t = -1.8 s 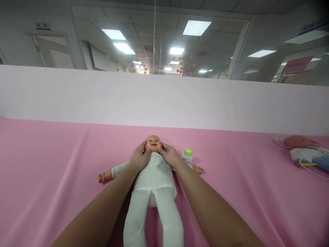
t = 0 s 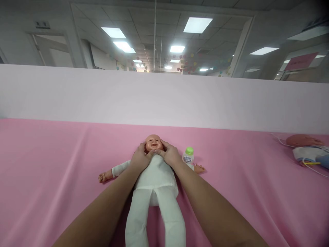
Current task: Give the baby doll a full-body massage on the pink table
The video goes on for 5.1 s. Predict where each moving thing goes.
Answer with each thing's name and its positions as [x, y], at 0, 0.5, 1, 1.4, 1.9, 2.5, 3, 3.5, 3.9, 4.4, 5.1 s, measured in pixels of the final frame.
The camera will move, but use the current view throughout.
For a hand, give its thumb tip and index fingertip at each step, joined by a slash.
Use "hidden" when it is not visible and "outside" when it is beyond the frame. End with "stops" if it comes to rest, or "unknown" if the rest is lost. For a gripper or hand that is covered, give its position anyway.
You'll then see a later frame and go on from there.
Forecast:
left hand: [154, 150]/[146, 143] [146, 146]/[146, 142] [154, 150]/[147, 143] [148, 147]/[146, 143] [147, 145]/[148, 144] [168, 138]/[170, 143] [183, 145]/[190, 154] [160, 140]/[173, 149] [132, 142]/[154, 144] [141, 146]/[163, 149] [141, 146]/[163, 149]
right hand: [155, 151]/[160, 139] [162, 144]/[160, 144] [156, 150]/[160, 144] [160, 148]/[161, 145] [163, 146]/[162, 146] [189, 156]/[188, 143] [187, 158]/[183, 145] [166, 165]/[164, 150] [136, 198]/[140, 162] [139, 197]/[143, 161] [135, 209]/[142, 162]

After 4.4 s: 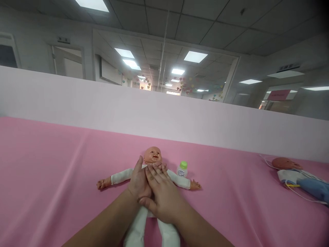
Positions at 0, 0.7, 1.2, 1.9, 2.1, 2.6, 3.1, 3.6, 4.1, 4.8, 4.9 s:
left hand: [143, 156]/[163, 160] [143, 155]/[162, 160] [133, 152]/[153, 155] [155, 175]/[153, 161] [150, 178]/[149, 164] [154, 177]/[149, 167] [159, 211]/[166, 187] [156, 179]/[157, 169] [147, 173]/[147, 166] stops
right hand: [139, 203]/[145, 169] [135, 213]/[143, 171] [132, 230]/[140, 177] [164, 212]/[161, 179] [162, 234]/[153, 196] [157, 186]/[159, 169] [163, 179]/[163, 170] [163, 179]/[162, 169] [155, 224]/[143, 204] [161, 180]/[166, 179] [161, 182]/[167, 179]

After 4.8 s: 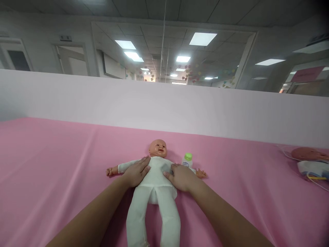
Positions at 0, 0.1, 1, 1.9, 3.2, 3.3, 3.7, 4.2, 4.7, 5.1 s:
left hand: [151, 167]/[150, 159] [151, 167]/[150, 159] [162, 171]/[159, 159] [152, 168]/[149, 160] [157, 169]/[154, 158] [153, 167]/[150, 158] [151, 167]/[148, 159] [151, 167]/[148, 159] [142, 162]/[142, 155] [123, 170]/[122, 164]
right hand: [164, 172]/[170, 170] [165, 173]/[171, 170] [165, 173]/[170, 164] [158, 183]/[157, 165] [165, 173]/[169, 162] [166, 174]/[169, 162] [158, 227]/[145, 194] [158, 175]/[163, 159] [185, 175]/[187, 174] [199, 182]/[198, 180]

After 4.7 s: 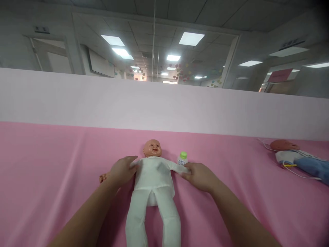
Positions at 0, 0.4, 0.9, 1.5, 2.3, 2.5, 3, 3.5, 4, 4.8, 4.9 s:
left hand: [137, 165]/[137, 158] [118, 175]/[116, 169] [116, 173]/[105, 175] [114, 164]/[112, 163] [114, 165]/[113, 163] [113, 164]/[113, 165] [111, 168]/[111, 163] [115, 166]/[113, 165] [114, 168]/[112, 161] [115, 168]/[114, 163] [115, 168]/[114, 164]
right hand: [181, 174]/[183, 173] [194, 179]/[193, 178] [192, 180]/[193, 175] [190, 163]/[188, 162] [190, 163]/[188, 164] [190, 161]/[187, 165] [192, 167]/[188, 163] [191, 162]/[189, 165] [191, 168]/[188, 163] [190, 164]/[189, 162] [190, 165]/[189, 162]

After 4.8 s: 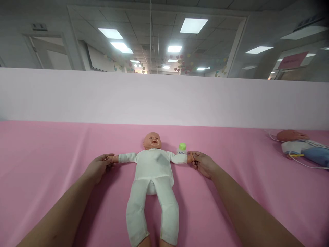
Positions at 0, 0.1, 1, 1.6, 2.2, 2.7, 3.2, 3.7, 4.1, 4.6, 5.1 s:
left hand: [115, 159]/[115, 156] [116, 160]/[115, 156] [116, 158]/[117, 158] [116, 156]/[117, 158] [119, 160]/[118, 158] [116, 157]/[117, 158] [117, 157]/[115, 157] [117, 153]/[112, 151] [140, 157]/[139, 155] [142, 168]/[150, 162] [125, 151]/[124, 152]
right hand: [190, 155]/[188, 154] [190, 156]/[188, 154] [190, 155]/[188, 153] [191, 152]/[188, 155] [190, 160]/[189, 157] [191, 154]/[191, 155] [190, 157]/[188, 156] [190, 149]/[193, 147] [169, 160]/[168, 154] [167, 169]/[159, 166] [182, 151]/[181, 151]

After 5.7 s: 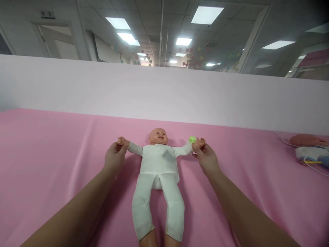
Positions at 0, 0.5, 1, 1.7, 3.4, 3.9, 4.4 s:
left hand: [128, 145]/[127, 144] [148, 162]/[156, 160] [123, 148]/[122, 147] [137, 149]/[136, 146] [133, 146]/[132, 145] [150, 163]/[153, 155] [127, 146]/[127, 146]
right hand: [193, 146]/[194, 145] [172, 167]/[164, 165] unknown

